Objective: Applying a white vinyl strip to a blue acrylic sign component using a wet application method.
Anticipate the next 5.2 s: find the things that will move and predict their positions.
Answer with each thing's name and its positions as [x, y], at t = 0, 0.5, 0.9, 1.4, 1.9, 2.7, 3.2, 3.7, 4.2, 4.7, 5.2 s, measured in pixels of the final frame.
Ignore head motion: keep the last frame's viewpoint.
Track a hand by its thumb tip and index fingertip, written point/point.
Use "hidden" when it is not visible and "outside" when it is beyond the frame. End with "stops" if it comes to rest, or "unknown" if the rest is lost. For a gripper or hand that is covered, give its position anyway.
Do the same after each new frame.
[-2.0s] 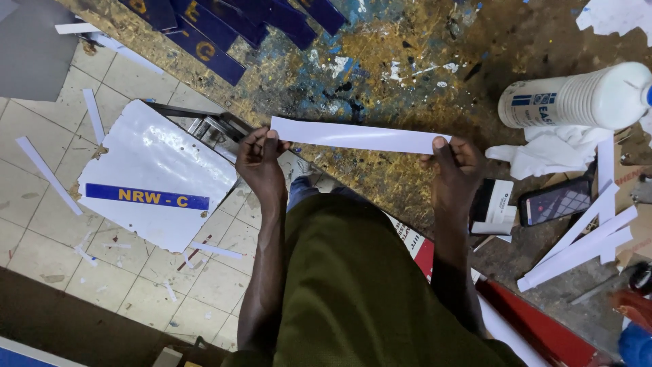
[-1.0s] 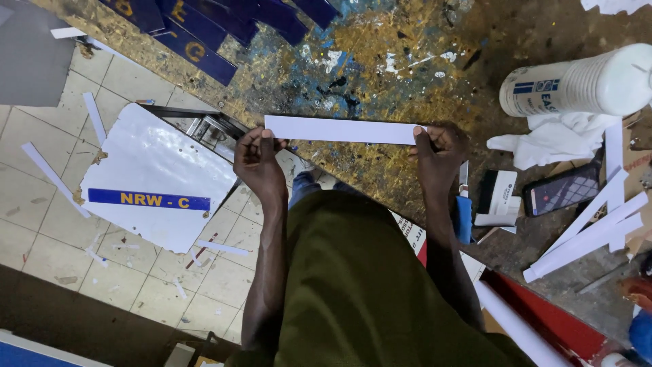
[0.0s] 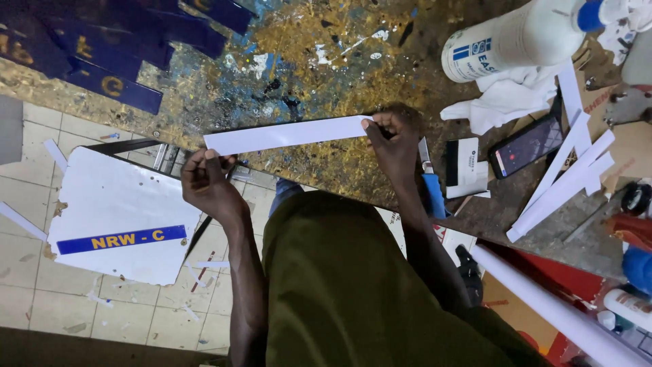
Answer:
white vinyl strip: [288, 135] [287, 134] [288, 133] [290, 133] [289, 133] [285, 153] [255, 146] [221, 148] [214, 151] [245, 145] [262, 132]
left hand: [207, 153]/[203, 152] [206, 153]/[204, 152] [207, 154]/[206, 151] [208, 152]/[207, 151] [208, 153]/[206, 150] [195, 160]/[196, 151] [224, 161]/[227, 157] [263, 155]/[259, 147] [269, 152]/[261, 145] [293, 148]/[290, 149] [296, 139]/[309, 139]
right hand: [367, 122]/[372, 119] [367, 122]/[373, 118] [370, 120]/[380, 106] [361, 129]/[374, 105] [363, 131]/[367, 108] [369, 138]/[362, 123] [350, 156]/[347, 130] [330, 176]/[330, 134] [329, 168]/[331, 131] [342, 148]/[338, 149] [344, 130]/[338, 135]

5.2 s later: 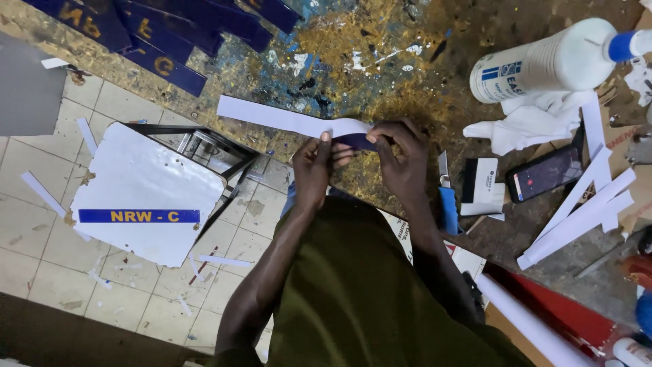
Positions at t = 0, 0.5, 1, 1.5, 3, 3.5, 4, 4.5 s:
white vinyl strip: [295, 122] [298, 118] [294, 116] [294, 120] [307, 119] stops
blue acrylic sign strip: [348, 142] [310, 135] [297, 135] stops
left hand: [325, 135]/[337, 137] [289, 138]/[309, 137] [224, 119]/[212, 115] [233, 118]/[217, 114] [224, 116]/[222, 118] stops
right hand: [375, 128]/[368, 132] [369, 129]/[368, 130] [357, 123]/[352, 128] [353, 135]/[354, 136] [384, 130]/[396, 121] [388, 134]/[400, 122] [385, 139]/[394, 128] [386, 133]/[395, 122]

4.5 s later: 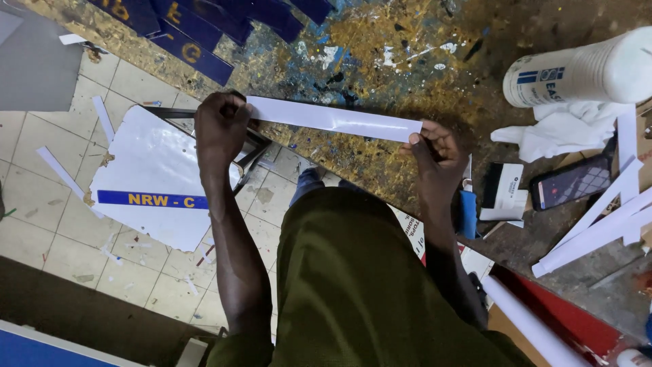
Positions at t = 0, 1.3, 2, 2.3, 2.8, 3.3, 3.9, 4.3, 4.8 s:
left hand: [248, 106]/[247, 109] [247, 122]/[251, 114] [248, 127]/[250, 119] [252, 122]/[250, 114] [254, 122]/[262, 97] [253, 123]/[259, 100] [249, 125]/[258, 102] [288, 131]/[288, 99] [372, 140]/[386, 111]
right hand: [414, 136]/[423, 124] [410, 134]/[420, 121] [409, 134]/[418, 119] [408, 133]/[417, 119] [407, 133]/[416, 119] [414, 134]/[422, 119] [408, 132]/[419, 115] [404, 138]/[417, 112] [407, 137]/[417, 107]

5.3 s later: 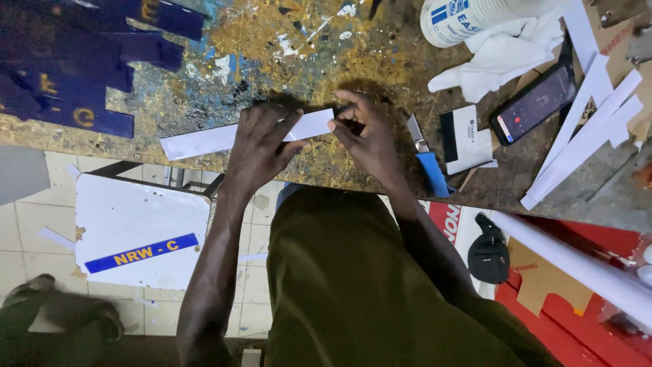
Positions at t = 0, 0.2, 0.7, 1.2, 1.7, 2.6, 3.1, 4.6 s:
white vinyl strip: [236, 137] [239, 135] [242, 135] [245, 134] [250, 131] [252, 129] [252, 129] [243, 144]
left hand: [309, 142]/[302, 112] [313, 138]/[305, 112] [315, 134]/[309, 109] [318, 134]/[312, 107] [326, 134]/[319, 106] [322, 132]/[321, 107] [220, 149]/[215, 138] [165, 151]/[155, 139]
right hand: [334, 121]/[340, 91] [338, 119]/[345, 89] [342, 119]/[352, 89] [344, 118]/[355, 89] [353, 118]/[361, 93] [345, 126]/[334, 116] [340, 122]/[327, 118] [317, 148]/[317, 141]

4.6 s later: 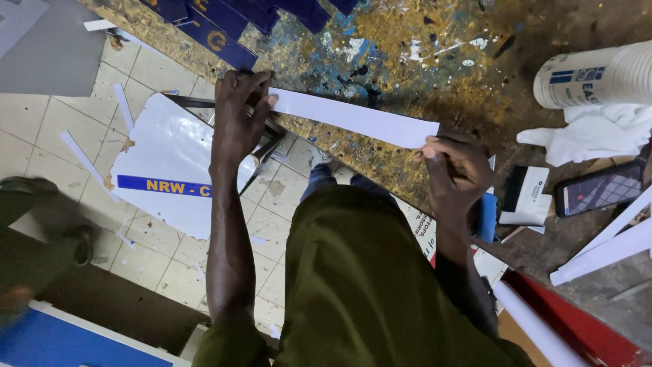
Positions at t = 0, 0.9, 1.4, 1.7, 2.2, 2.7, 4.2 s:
left hand: [274, 97]/[272, 84] [268, 110]/[276, 99] [278, 106]/[272, 80] [279, 105]/[274, 85] [270, 98]/[266, 101] [268, 99]/[263, 103] [265, 95]/[270, 95]
right hand: [427, 145]/[430, 139] [429, 145]/[429, 139] [431, 147]/[432, 143] [429, 153]/[432, 151] [432, 151]/[434, 149] [432, 150]/[434, 148] [438, 156]/[438, 152]

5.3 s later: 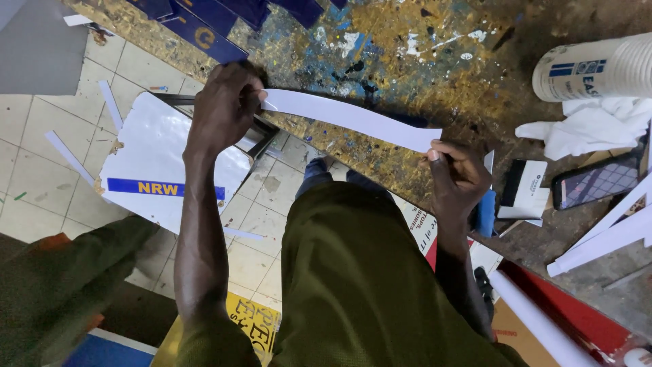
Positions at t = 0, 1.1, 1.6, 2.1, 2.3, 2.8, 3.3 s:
right hand: [433, 150]/[435, 144] [435, 149]/[436, 143] [435, 144]/[436, 137] [430, 139]/[440, 127] [429, 138]/[438, 125] [426, 136]/[437, 122] [421, 138]/[433, 124]

